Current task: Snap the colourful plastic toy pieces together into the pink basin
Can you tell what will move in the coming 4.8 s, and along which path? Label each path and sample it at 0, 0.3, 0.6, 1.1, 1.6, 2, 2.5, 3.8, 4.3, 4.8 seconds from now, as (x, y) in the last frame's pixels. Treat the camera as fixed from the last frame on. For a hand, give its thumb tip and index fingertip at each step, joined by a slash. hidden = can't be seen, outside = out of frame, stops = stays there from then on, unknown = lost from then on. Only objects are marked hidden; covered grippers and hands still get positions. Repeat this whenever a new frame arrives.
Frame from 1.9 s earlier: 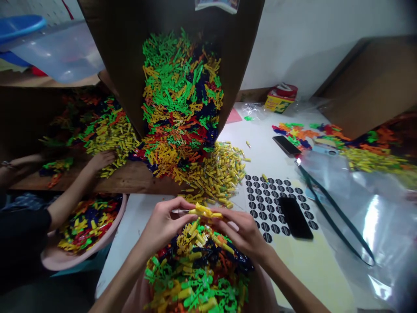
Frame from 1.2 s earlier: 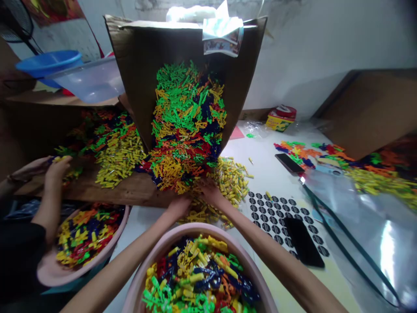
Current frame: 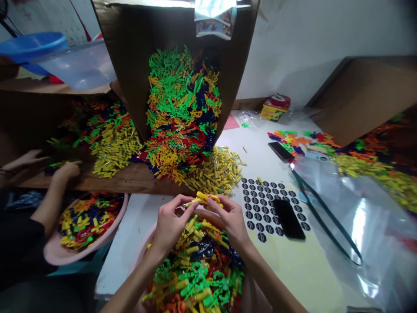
yellow plastic toy body: (208, 198) (208, 205) (205, 269) (205, 269) (205, 269) (205, 269) (205, 269) hidden hidden hidden
small yellow plastic tube: (196, 201) (192, 205) (196, 243) hidden hidden hidden hidden hidden hidden hidden
yellow plastic toy body: hidden hidden hidden hidden (207, 181) (209, 196) (210, 203) hidden hidden hidden
small yellow plastic tube: hidden hidden hidden hidden (182, 184) (195, 197) (196, 203) hidden hidden hidden
left hand: (197, 205)/(196, 204) (197, 207)/(195, 208) (194, 224)/(195, 224) (181, 201)/(184, 195) (182, 176)/(180, 179) (195, 202)/(192, 198) (191, 204)/(190, 205) (178, 212)/(183, 199) (192, 201)/(198, 197) (174, 192)/(176, 187)
right hand: (208, 200)/(205, 198) (208, 207)/(204, 204) (215, 218)/(208, 219) (192, 200)/(187, 201) (210, 180)/(212, 175) (214, 199)/(213, 194) (215, 208)/(213, 204) unknown

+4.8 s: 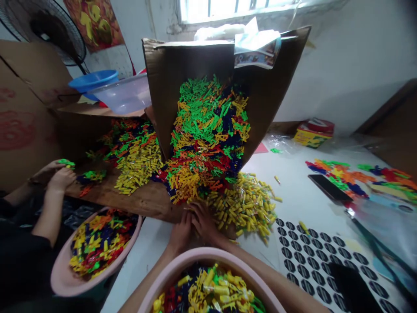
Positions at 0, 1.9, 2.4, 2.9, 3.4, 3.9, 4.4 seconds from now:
pile of yellow plastic tubes: (242, 205) hidden (205, 195) (204, 195) (199, 189) stops

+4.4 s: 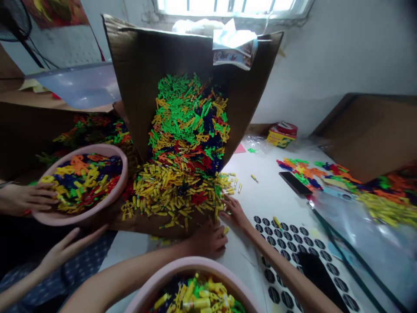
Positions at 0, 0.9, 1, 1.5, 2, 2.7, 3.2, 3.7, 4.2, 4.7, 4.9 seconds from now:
red plastic toy body: hidden (191, 203) (197, 199) (217, 213) (239, 273) (236, 294) outside outside stops
small yellow plastic tube: hidden hidden hidden (195, 213) outside outside outside hidden hidden hidden hidden
dark blue plastic toy body: hidden hidden hidden hidden hidden hidden hidden hidden (207, 198) (206, 244) (206, 255)
small yellow plastic tube: hidden hidden hidden hidden hidden hidden hidden hidden (177, 209) (172, 297) outside
left hand: (224, 247)/(229, 242) (193, 234)/(202, 230) (193, 229)/(199, 224) (196, 212)/(195, 209) outside outside outside (180, 220)/(187, 216) (179, 213)/(182, 208) (177, 307)/(179, 276) outside/(177, 304)
right hand: (221, 212)/(220, 200) (192, 206)/(188, 198) (195, 200)/(194, 196) (226, 217)/(217, 215) outside outside outside (191, 196)/(180, 190) (207, 200)/(204, 198) (212, 303)/(210, 274) outside/(207, 301)

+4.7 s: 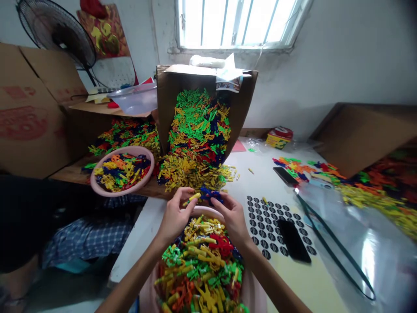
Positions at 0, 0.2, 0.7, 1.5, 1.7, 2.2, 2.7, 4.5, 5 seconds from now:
dark blue plastic toy body: (210, 194) (210, 198) (211, 211) (218, 239) (218, 239) hidden hidden hidden hidden
small yellow plastic tube: (194, 198) (195, 201) (192, 208) hidden hidden hidden hidden hidden hidden
green plastic toy body: hidden hidden hidden hidden (230, 176) (211, 192) (210, 196) (215, 234) hidden
small yellow plastic tube: hidden hidden hidden hidden (187, 169) (201, 183) (201, 188) hidden hidden
left hand: (197, 198)/(196, 194) (198, 203)/(196, 202) (202, 211)/(198, 209) (189, 176)/(192, 175) (192, 171)/(192, 171) (199, 178)/(196, 177) (201, 184)/(196, 186) (196, 182)/(198, 182) (190, 179)/(191, 180)
right hand: (212, 198)/(212, 194) (210, 204)/(209, 200) (212, 216)/(211, 212) (222, 179)/(221, 178) (226, 174)/(226, 175) (210, 188)/(209, 191) (211, 196)/(210, 199) (208, 174)/(205, 167) (203, 159)/(202, 158)

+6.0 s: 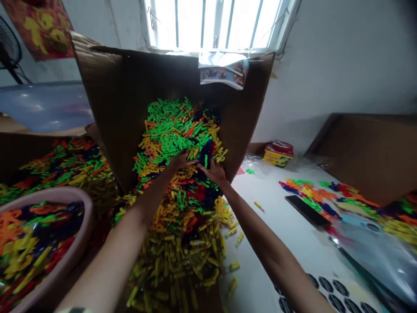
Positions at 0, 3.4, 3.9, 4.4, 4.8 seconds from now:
heap of multicoloured toy pieces: (181, 161) (181, 188) (206, 164) (157, 224) (157, 224)
left hand: (198, 163)/(190, 154) (172, 195)/(178, 192) unknown
right hand: (201, 169)/(212, 160) (218, 214)/(213, 205) (214, 236)/(212, 227) (242, 307)/(233, 283) outside

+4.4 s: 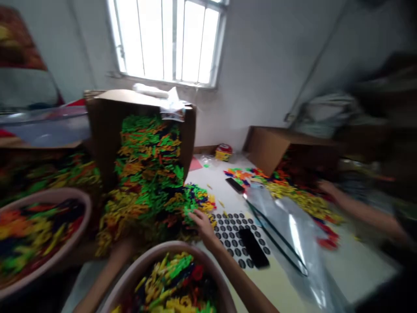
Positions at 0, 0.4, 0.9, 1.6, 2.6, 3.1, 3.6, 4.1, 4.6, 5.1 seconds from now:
green plastic toy body: hidden (190, 230) (179, 235) (169, 250) outside outside outside outside hidden hidden
small yellow plastic tube: hidden hidden (143, 237) (153, 253) hidden hidden hidden hidden hidden hidden
orange plastic toy body: hidden hidden hidden hidden hidden (170, 215) (174, 214) (171, 233) (173, 252) (176, 275)
small yellow plastic tube: hidden hidden hidden hidden hidden hidden (144, 218) (146, 260) hidden hidden
right hand: (186, 211)/(185, 211) (188, 225)/(186, 226) (178, 237)/(178, 236) (166, 259)/(164, 254) (182, 243)/(176, 240) (169, 217)/(167, 218) (172, 215)/(171, 215) (166, 261)/(160, 255) unknown

